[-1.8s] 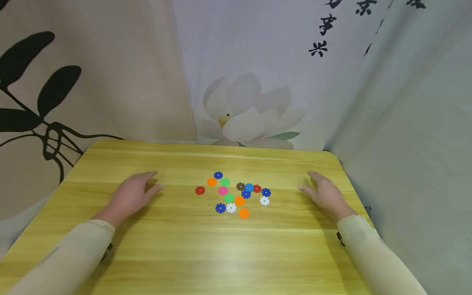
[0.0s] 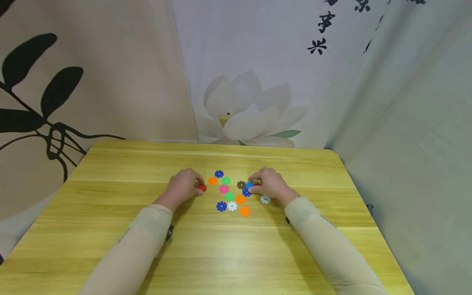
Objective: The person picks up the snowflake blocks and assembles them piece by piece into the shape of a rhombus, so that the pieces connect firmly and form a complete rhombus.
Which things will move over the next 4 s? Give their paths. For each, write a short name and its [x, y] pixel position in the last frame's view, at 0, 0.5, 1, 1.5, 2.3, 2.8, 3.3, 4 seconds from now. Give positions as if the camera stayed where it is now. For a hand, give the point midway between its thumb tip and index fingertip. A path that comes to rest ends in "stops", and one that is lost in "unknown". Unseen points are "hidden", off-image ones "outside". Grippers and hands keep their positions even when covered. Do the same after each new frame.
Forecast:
red snowflake block: [202, 188] [204, 180] [222, 170] [229, 170] [231, 169] stops
light blue snowflake block: [250, 185] [251, 186] [248, 170] [237, 171] stops
left hand: [197, 189] [200, 184] [214, 170] [221, 170] [224, 171] [224, 170] [225, 171] [227, 174]
right hand: [242, 186] [244, 187] [241, 169] [231, 171] stops

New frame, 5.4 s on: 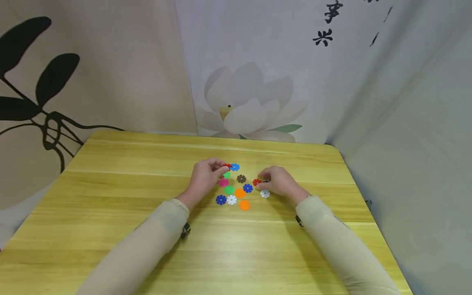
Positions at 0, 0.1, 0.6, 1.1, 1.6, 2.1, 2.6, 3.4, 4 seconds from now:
red snowflake block: [257, 183] [257, 183] [256, 183] [255, 184] [250, 169] [244, 169] [242, 170] stops
right hand: [250, 182] [250, 182] [249, 185] [248, 186] [245, 171] [239, 171] [237, 172] [235, 169] [234, 169]

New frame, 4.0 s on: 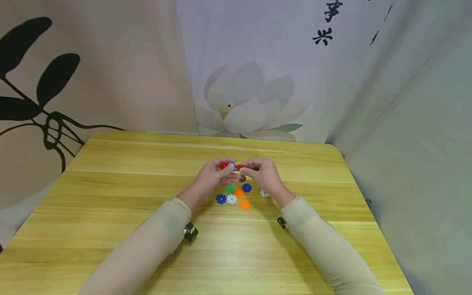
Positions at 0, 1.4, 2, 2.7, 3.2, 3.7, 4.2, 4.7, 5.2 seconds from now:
right hand: [234, 169] [244, 166] [240, 164] [238, 166] [237, 166] [237, 167] [237, 164] stops

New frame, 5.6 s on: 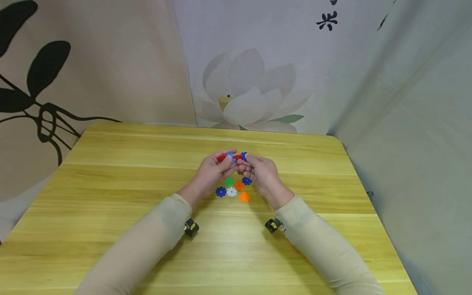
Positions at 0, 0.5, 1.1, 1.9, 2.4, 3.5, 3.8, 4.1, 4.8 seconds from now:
right hand: [237, 155] [238, 160] [242, 156] [242, 154] [243, 154] [239, 156] [241, 155] [249, 170] [255, 188]

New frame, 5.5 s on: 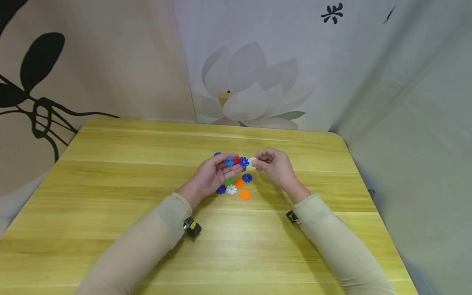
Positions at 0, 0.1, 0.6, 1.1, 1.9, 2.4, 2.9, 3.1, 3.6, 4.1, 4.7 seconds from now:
red snowflake block: [222, 162] [222, 162] [220, 161] [217, 160] [213, 159] [218, 164] [214, 185] [211, 183] [215, 187] [216, 188] [217, 190]
light blue snowflake block: [229, 161] [229, 162] [228, 165] [226, 164] [222, 162] [227, 166] [221, 180] [217, 175] [219, 178] [220, 180] [221, 182]
red snowflake block: [237, 160] [237, 160] [235, 164] [235, 163] [231, 163] [234, 165] [225, 173] [222, 169] [222, 171] stops
dark blue snowflake block: [244, 162] [244, 162] [243, 165] [241, 165] [239, 165] [241, 166] [231, 169] [226, 163] [225, 164] [225, 165] [227, 168]
white snowflake block: [253, 161] [252, 162] [250, 164] [248, 164] [246, 164] [249, 165] [234, 164] [229, 156] [227, 158] [226, 159] [230, 160]
orange snowflake block: [245, 194] [245, 194] [245, 194] [245, 194] [245, 194] [245, 194] [245, 194] [246, 192] [249, 187] [248, 173] [240, 154]
left hand: [228, 154] [228, 155] [228, 157] [231, 159] [232, 163] [222, 154] [225, 162] [219, 156] [220, 156] [222, 156] [225, 158]
right hand: [247, 161] [247, 162] [245, 165] [243, 164] [240, 166] [243, 164] [238, 170] [233, 189] [239, 190] [240, 172] [236, 151]

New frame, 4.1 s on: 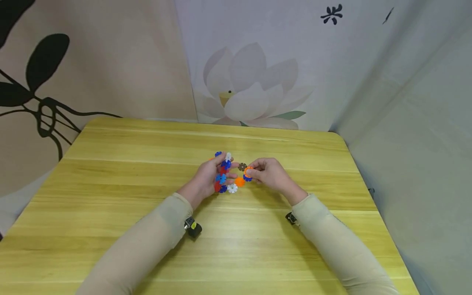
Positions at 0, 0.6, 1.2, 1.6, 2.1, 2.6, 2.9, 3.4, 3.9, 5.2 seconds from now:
red snowflake block: [223, 170] [224, 172] [226, 172] [227, 174] [229, 174] [228, 175] [228, 175] [229, 175] [229, 176] [232, 178]
dark blue snowflake block: [226, 164] [229, 167] [231, 167] [231, 168] [233, 169] [233, 169] [234, 170] [233, 171] [233, 171] [237, 173]
white snowflake block: [228, 157] [232, 159] [233, 160] [234, 161] [236, 160] [236, 162] [237, 163] [237, 163] [237, 164] [241, 167]
orange snowflake block: [249, 172] [241, 153] [238, 152] [239, 154] [243, 153] [241, 157] [241, 157] [241, 157] [242, 158] [247, 159]
left hand: [223, 155] [226, 157] [228, 157] [229, 158] [232, 160] [233, 162] [233, 162] [233, 163] [233, 163] [234, 167]
right hand: [241, 171] [237, 150] [234, 150] [235, 151] [239, 151] [238, 153] [237, 155] [237, 155] [237, 156] [243, 155]

